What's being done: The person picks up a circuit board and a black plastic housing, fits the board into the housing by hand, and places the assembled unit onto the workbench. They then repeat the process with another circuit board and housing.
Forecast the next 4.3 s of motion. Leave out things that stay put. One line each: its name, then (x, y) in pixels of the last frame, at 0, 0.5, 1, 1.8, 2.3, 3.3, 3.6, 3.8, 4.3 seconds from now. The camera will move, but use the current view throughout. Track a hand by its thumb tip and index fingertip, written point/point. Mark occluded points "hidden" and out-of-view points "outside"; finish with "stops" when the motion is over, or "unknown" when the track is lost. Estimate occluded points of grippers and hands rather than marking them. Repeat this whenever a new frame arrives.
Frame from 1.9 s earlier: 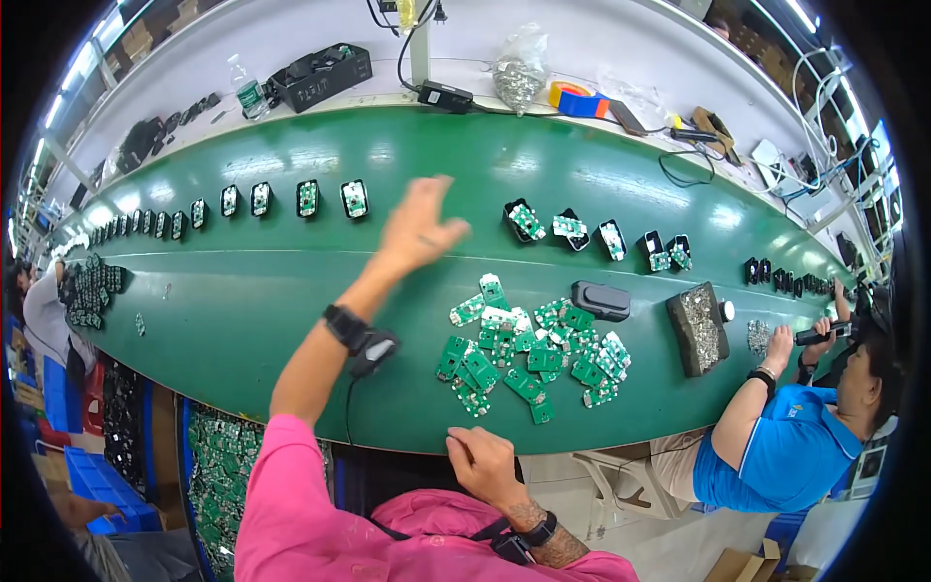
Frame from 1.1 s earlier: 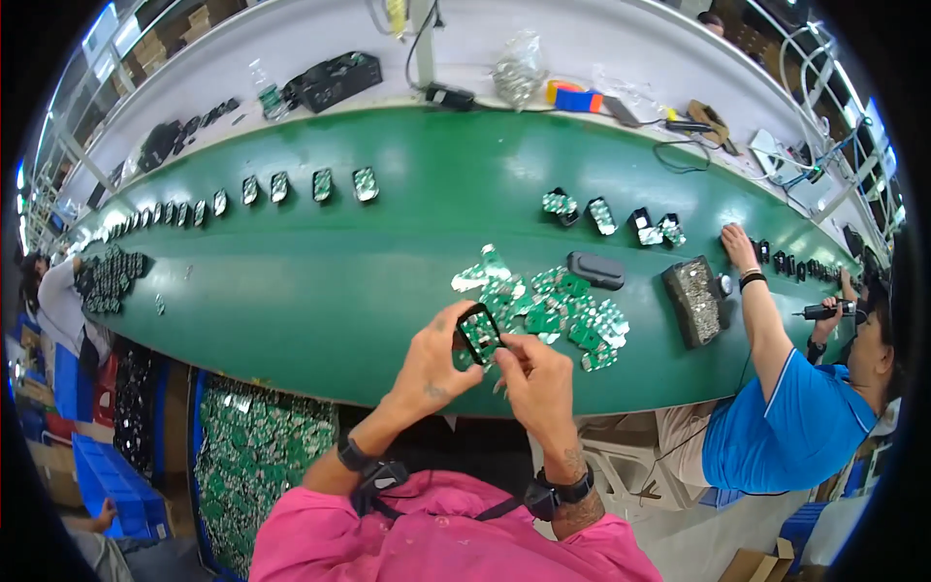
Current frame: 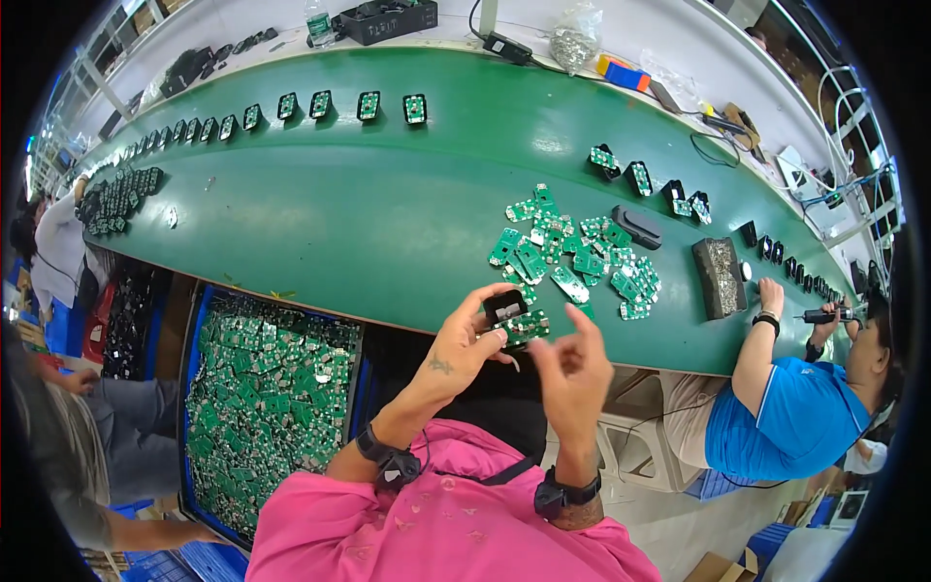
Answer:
black plastic housing: (505, 307) (504, 319) (499, 327) (514, 335) (504, 329) (537, 348) (533, 358) (544, 355) (528, 358)
green circuit board: (524, 327) (522, 337) (519, 344) (537, 344) (519, 348) (541, 351) (538, 358) (545, 366) (529, 362)
left hand: (505, 338)/(509, 287) (503, 345)/(502, 288) (501, 360)/(497, 294) (507, 370)/(541, 315) (505, 359)/(513, 300) (531, 360)/(546, 308) (539, 369)/(550, 310) (534, 364)/(539, 309) (515, 376)/(520, 324)
right hand: (535, 345)/(546, 318) (536, 356)/(527, 347) (535, 358)/(538, 355) (539, 366)/(540, 364) (553, 348)/(553, 345) (566, 339)/(563, 339) (557, 354)/(556, 350) (562, 364)/(563, 366) (543, 357)/(546, 357)

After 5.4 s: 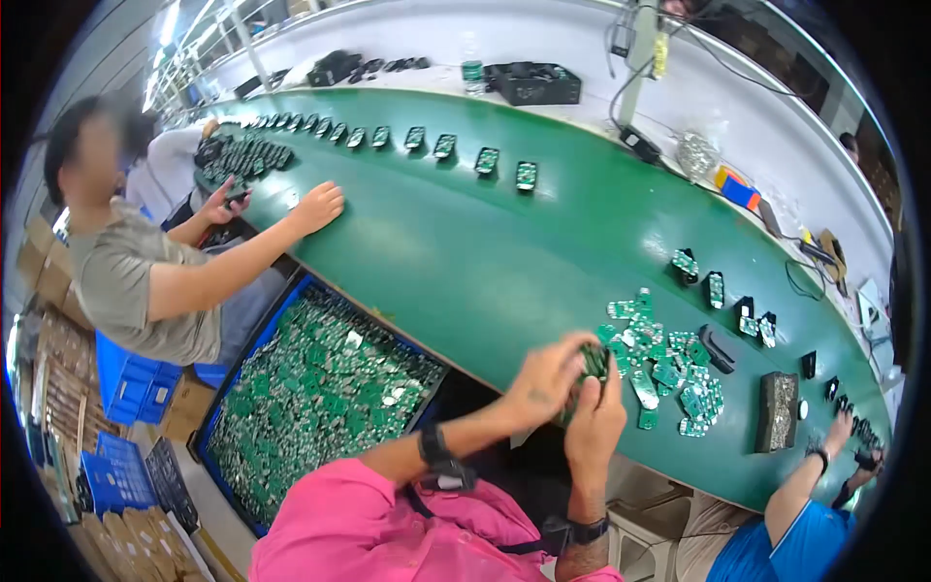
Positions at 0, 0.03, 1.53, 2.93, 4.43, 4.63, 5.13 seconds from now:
black plastic housing: (591, 368) (585, 349) (533, 184) stops
green circuit board: (594, 365) (588, 349) (533, 183) stops
black plastic housing: (684, 268) (684, 268) (632, 363) (584, 414) stops
green circuit board: (685, 263) (685, 263) (633, 365) (577, 424) (578, 432) stops
left hand: (581, 359)/(593, 346) (576, 330)/(586, 318) (620, 391)/(644, 339) (568, 437)/(593, 382) (566, 440)/(587, 394) stops
right hand: (591, 379)/(611, 355) (586, 382)/(603, 360) (639, 382)/(653, 367) (598, 430)/(597, 429) (581, 446)/(586, 443) (578, 450)/(582, 448) (583, 448)/(587, 440)

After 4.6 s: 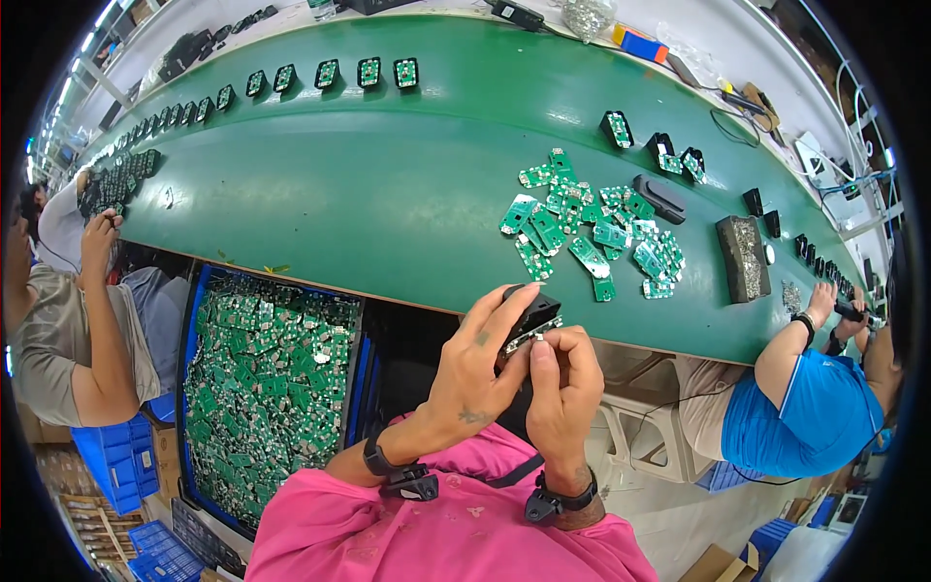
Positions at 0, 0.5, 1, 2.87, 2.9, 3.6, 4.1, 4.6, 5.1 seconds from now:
black plastic housing: (532, 310) (528, 302) (522, 302) (537, 327) (531, 328) (527, 318) (524, 315) (486, 140) (433, 73)
green circuit board: (534, 333) (528, 327) (540, 315) (535, 332) (534, 331) (525, 318) (524, 312) (485, 138) (432, 70)
left hand: (524, 342)/(530, 285) (518, 339)/(530, 282) (514, 339)/(540, 291) (510, 352)/(525, 295) (510, 350)/(522, 294) (510, 314)/(513, 282) (509, 316)/(518, 278) (474, 144)/(477, 131) (493, 86)/(477, 57)
right hand: (535, 349)/(539, 346) (539, 345)/(541, 336) (538, 341)/(538, 335) (540, 327)/(549, 344) (537, 327)/(547, 344) (539, 313)/(538, 293) (535, 310)/(542, 273) (511, 276)/(532, 250) (485, 305)/(489, 302)

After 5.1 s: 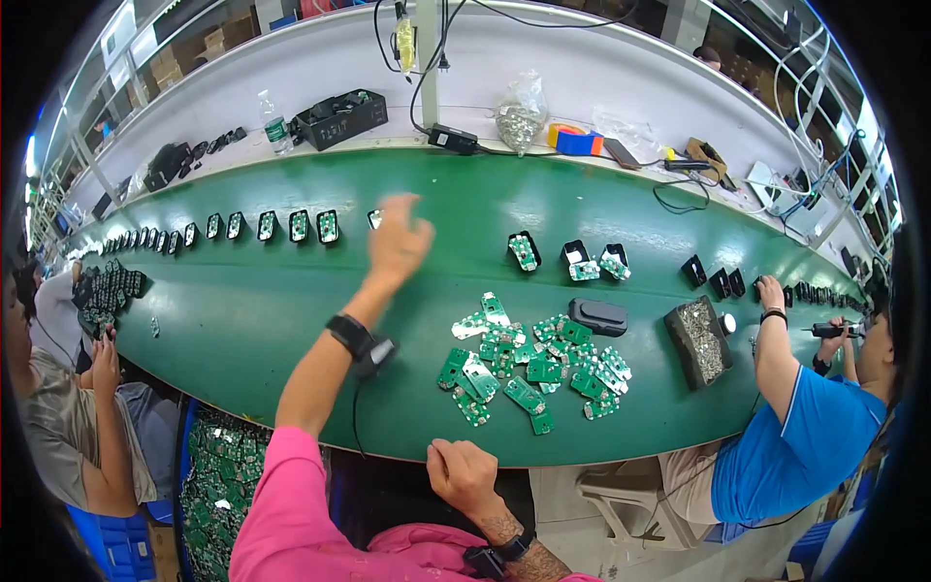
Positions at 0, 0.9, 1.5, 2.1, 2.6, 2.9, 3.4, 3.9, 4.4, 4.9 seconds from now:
black plastic housing: (524, 252) (491, 401) (460, 452) (448, 454) (455, 461) (447, 471) (453, 472) (461, 477) (451, 461) (468, 464)
green circuit board: (524, 252) (497, 396) (459, 459) (426, 465) (460, 476) (455, 487) (457, 490) (466, 494) (466, 464) (477, 471)
left hand: (424, 228)/(407, 198) (501, 429)/(501, 367) (464, 477)/(462, 429) (433, 465)/(433, 424) (447, 482)/(443, 434) (447, 492)/(452, 450) (448, 494)/(461, 449) (451, 499)/(472, 458) (457, 476)/(458, 433) (452, 449)/(480, 431)
right hand: (432, 447)/(435, 445) (504, 407)/(509, 371) (483, 456)/(491, 455) (438, 465)/(440, 461) (472, 490)/(476, 488) (473, 495)/(473, 494) (477, 497)/(478, 494) (479, 502)/(483, 500) (490, 465)/(493, 467) (502, 469)/(512, 468)

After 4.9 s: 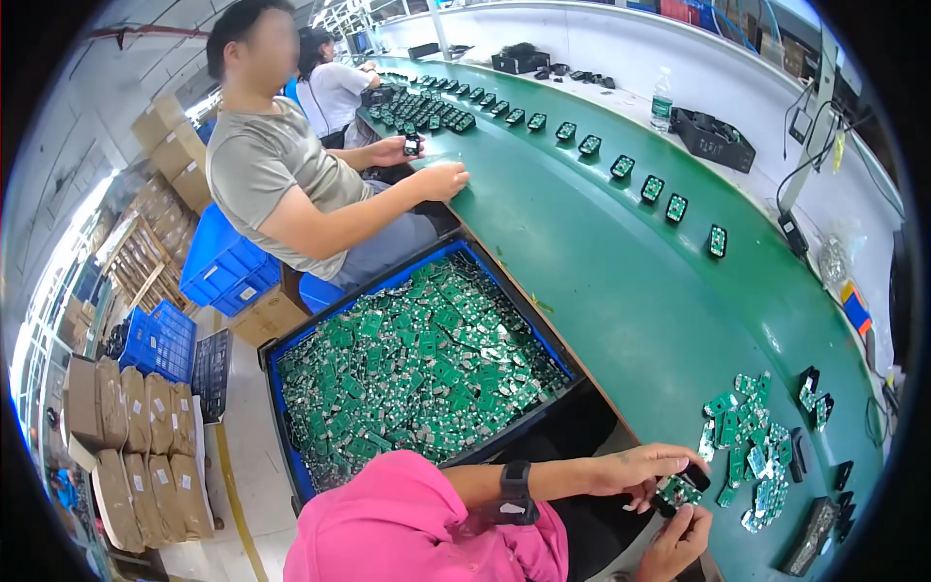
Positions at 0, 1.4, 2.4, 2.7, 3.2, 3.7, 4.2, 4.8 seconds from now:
black plastic housing: (687, 482) (676, 490) (677, 486) (719, 406) (735, 268) (722, 250) stops
green circuit board: (678, 493) (669, 495) (678, 484) (719, 406) (736, 267) (722, 249) stops
black plastic housing: (807, 384) (807, 384) (807, 384) (807, 384) (807, 384) (802, 367) (760, 434) (701, 459)
green circuit board: (809, 397) (809, 397) (809, 397) (809, 397) (809, 397) (802, 379) (756, 452) (701, 473)
left hand: (686, 462)/(702, 467) (659, 485)/(689, 467) (663, 479)/(682, 458) (713, 395)/(725, 382) (733, 260)/(732, 236) (785, 392)/(798, 349) (729, 471)/(757, 421) (673, 478)/(705, 444)
right hand: (690, 506)/(687, 513) (683, 493)/(682, 504) (679, 486)/(697, 464) (699, 460)/(716, 447) (658, 456)/(663, 459) (650, 451)/(654, 456) (734, 475)/(747, 467) (685, 483)/(689, 478)

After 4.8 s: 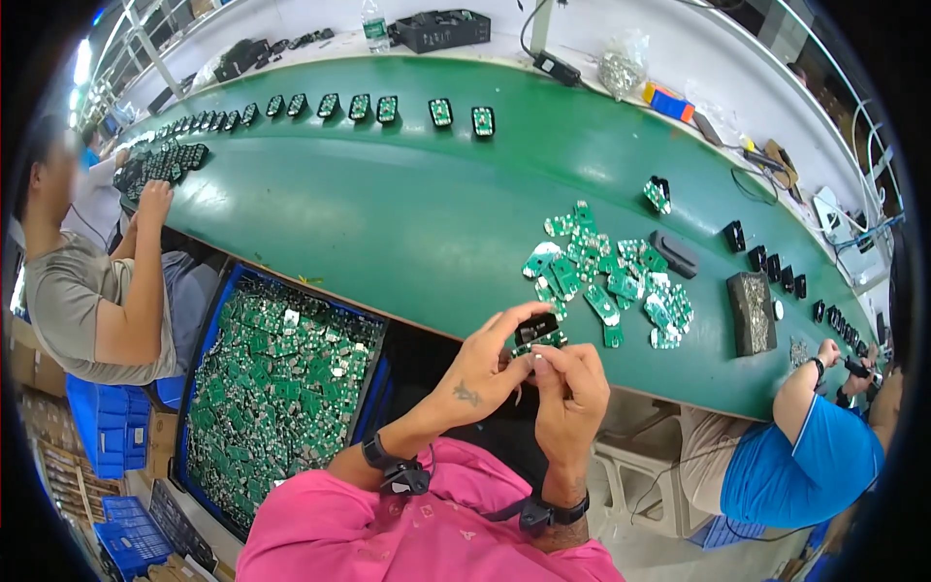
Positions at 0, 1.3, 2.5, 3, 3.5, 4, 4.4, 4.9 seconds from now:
black plastic housing: (535, 329) (532, 348) (517, 342) (535, 399) (549, 389) (545, 375) (552, 329) (556, 206)
green circuit board: (541, 343) (531, 374) (521, 361) (535, 404) (551, 391) (544, 370) (554, 325) (556, 203)
left hand: (531, 357)/(542, 307) (515, 382)/(549, 329) (506, 340)/(516, 312) (540, 408)/(561, 352) (531, 404)/(544, 347) (530, 367)/(535, 340) (536, 325)/(540, 299) (539, 202)/(548, 194)
right hand: (542, 357)/(543, 349) (547, 388)/(546, 383) (527, 380)/(528, 379) (541, 398)/(545, 405) (552, 385)/(556, 396) (551, 365)/(557, 335) (556, 325)/(560, 299) (581, 333)/(586, 325)

